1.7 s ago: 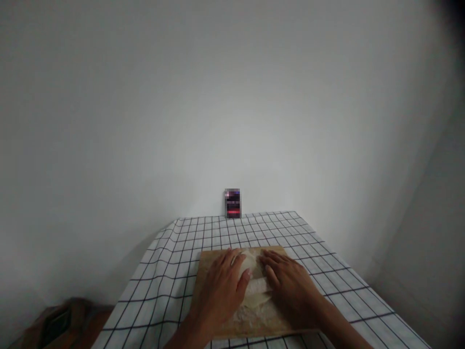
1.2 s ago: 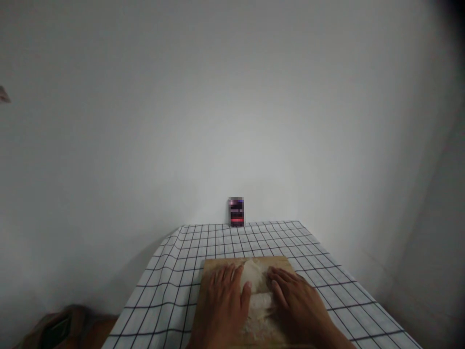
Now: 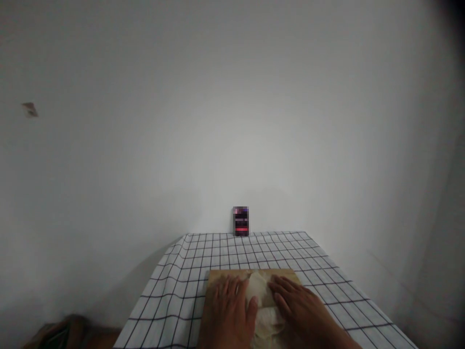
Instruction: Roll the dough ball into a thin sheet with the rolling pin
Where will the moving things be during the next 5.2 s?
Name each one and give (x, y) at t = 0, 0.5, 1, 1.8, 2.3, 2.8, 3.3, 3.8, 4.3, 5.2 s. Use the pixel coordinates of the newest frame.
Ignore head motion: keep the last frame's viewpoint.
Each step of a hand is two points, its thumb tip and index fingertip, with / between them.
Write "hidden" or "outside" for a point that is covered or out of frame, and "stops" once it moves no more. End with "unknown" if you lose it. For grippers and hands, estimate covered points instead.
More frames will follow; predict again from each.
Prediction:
floured wooden rolling pin: (264, 316) (264, 313) (263, 307) (264, 307) (263, 313) (265, 320) (268, 327) (268, 322) (267, 321) (262, 295)
right hand: (275, 292)/(266, 282) (276, 295)/(266, 285) (275, 289)/(268, 280) (277, 294)/(268, 288) (278, 296)/(272, 292) (281, 302)/(274, 295) (282, 308)/(276, 300) (283, 316)/(276, 301) (278, 305)/(274, 300) (266, 269)/(264, 268)

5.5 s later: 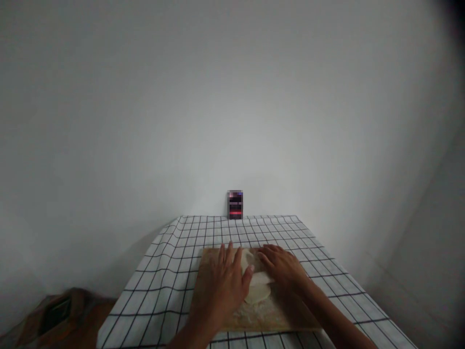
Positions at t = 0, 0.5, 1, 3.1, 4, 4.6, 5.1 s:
floured wooden rolling pin: (256, 278) (257, 278) (257, 278) (257, 274) (252, 265) (256, 285) (251, 293)
left hand: (249, 266)/(241, 249) (250, 265)/(241, 250) (250, 260)/(240, 247) (250, 251)/(244, 250) (249, 242)/(244, 252) (254, 277)/(248, 260) (248, 276)/(238, 255)
right hand: (261, 254)/(258, 253) (263, 257)/(259, 254) (266, 259)/(261, 256) (267, 256)/(264, 255) (258, 239)/(261, 248) (273, 278)/(265, 270) (267, 272)/(270, 284)

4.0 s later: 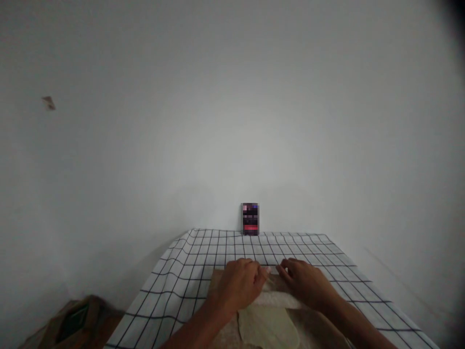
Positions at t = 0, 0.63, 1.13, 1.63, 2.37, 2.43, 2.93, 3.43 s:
floured wooden rolling pin: (271, 300) (278, 329) (271, 340) (271, 337) (264, 290) (265, 292) (268, 306) (268, 290)
pale flattened dough: (267, 311) (267, 314) (262, 310) (257, 302) (262, 305) (262, 307) (263, 306) (261, 303)
left hand: (267, 268)/(261, 280) (274, 319)/(265, 291) (267, 315)/(253, 283) (258, 285)/(259, 266) (246, 266)/(244, 259) (247, 267)/(245, 260) (250, 286)/(252, 277) unknown
right hand: (278, 264)/(282, 276) (301, 322)/(288, 308) (292, 313)/(296, 330) (295, 309)/(301, 332) (275, 264)/(275, 267) (276, 266)/(275, 269) (287, 292)/(279, 287) (279, 268)/(281, 275)

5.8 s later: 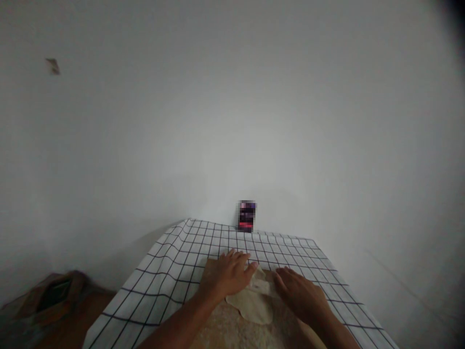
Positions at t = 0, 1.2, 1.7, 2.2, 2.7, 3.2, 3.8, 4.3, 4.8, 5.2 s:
floured wooden rolling pin: (262, 287) (261, 288) (259, 286) (260, 287) (259, 286) (259, 287) (259, 292) (259, 289) (258, 299) (264, 301)
left hand: (255, 266)/(251, 258) (258, 263)/(251, 253) (256, 264)/(249, 256) (257, 260)/(250, 251) (256, 264)/(249, 255) (255, 267)/(248, 256) (256, 274)/(250, 264) stops
right hand: (281, 285)/(274, 280) (285, 292)/(271, 280) (277, 281)/(267, 276) (276, 281)/(268, 276) (275, 281)/(267, 277) (270, 276)/(265, 273) (270, 279)/(264, 276) (266, 277)/(263, 277) (270, 292)/(266, 288) (285, 298)/(277, 296)

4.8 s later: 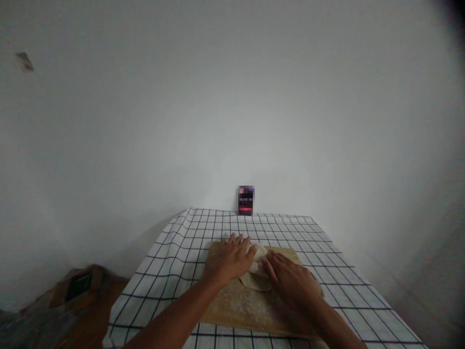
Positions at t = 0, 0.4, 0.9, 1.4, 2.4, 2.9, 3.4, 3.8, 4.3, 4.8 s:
floured wooden rolling pin: (259, 270) (265, 272) (262, 271) (262, 268) (261, 269) (263, 276) (269, 303) (264, 309) (272, 291) (277, 285)
left hand: (254, 249)/(253, 241) (254, 252)/(249, 240) (254, 253)/(247, 241) (252, 251)/(247, 241) (252, 257)/(250, 245) (255, 262)/(256, 250) (266, 319)/(268, 292) (239, 253)/(243, 258) (255, 262)/(250, 245) unknown
right hand: (269, 263)/(267, 261) (283, 267)/(276, 267) (279, 263)/(273, 262) (278, 259)/(272, 259) (276, 260)/(269, 254) (275, 263)/(270, 260) (279, 304)/(281, 291) (281, 316)/(290, 298) (290, 301)/(295, 293) (295, 296)/(299, 293)

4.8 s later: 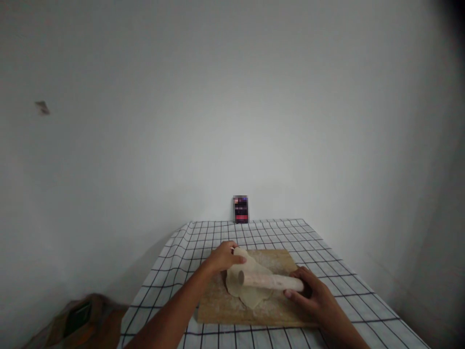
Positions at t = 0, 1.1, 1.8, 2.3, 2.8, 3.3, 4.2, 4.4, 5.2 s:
floured wooden rolling pin: (271, 281) (252, 268) (254, 271) (256, 270) (254, 270) (252, 272) (253, 279) (252, 273) (254, 279)
right hand: (286, 288)/(291, 286) (258, 263)/(274, 276) (266, 257)/(267, 262) (271, 261)/(269, 262) (270, 264)/(266, 258) (263, 254)/(260, 252) (268, 270)/(265, 260) (268, 264)/(265, 259) (268, 270)/(265, 265)

